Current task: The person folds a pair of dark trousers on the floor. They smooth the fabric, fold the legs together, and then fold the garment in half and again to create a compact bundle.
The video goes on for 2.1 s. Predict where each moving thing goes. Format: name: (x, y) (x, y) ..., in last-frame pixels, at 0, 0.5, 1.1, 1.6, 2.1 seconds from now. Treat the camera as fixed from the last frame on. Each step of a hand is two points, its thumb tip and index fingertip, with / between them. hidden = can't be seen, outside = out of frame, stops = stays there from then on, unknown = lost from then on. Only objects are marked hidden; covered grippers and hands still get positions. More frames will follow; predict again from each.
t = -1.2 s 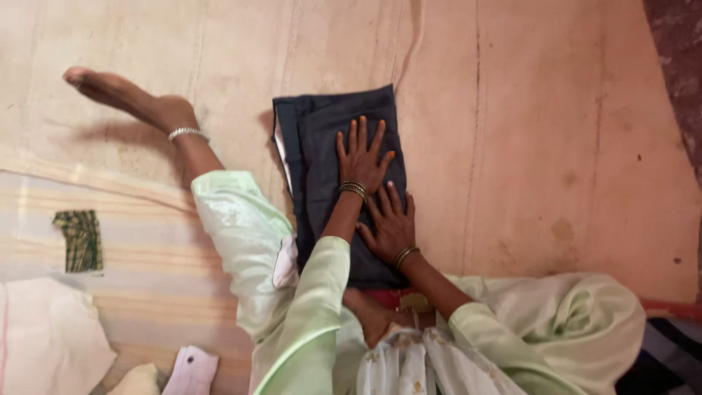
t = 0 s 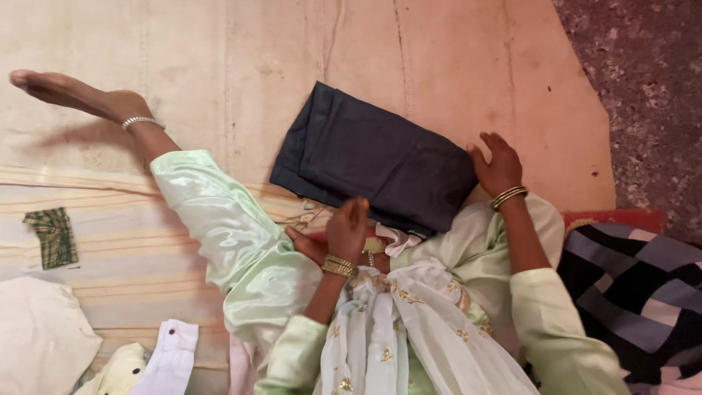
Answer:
dark folded trousers: (375, 160) (378, 168) (390, 164) (440, 180) outside
left hand: (365, 206)/(361, 210) (383, 154)/(375, 127) (351, 158)/(313, 138) (367, 182)/(383, 175) outside
right hand: (470, 148)/(484, 134) (382, 172)/(397, 145) (441, 174)/(467, 169) (502, 217)/(502, 200) outside

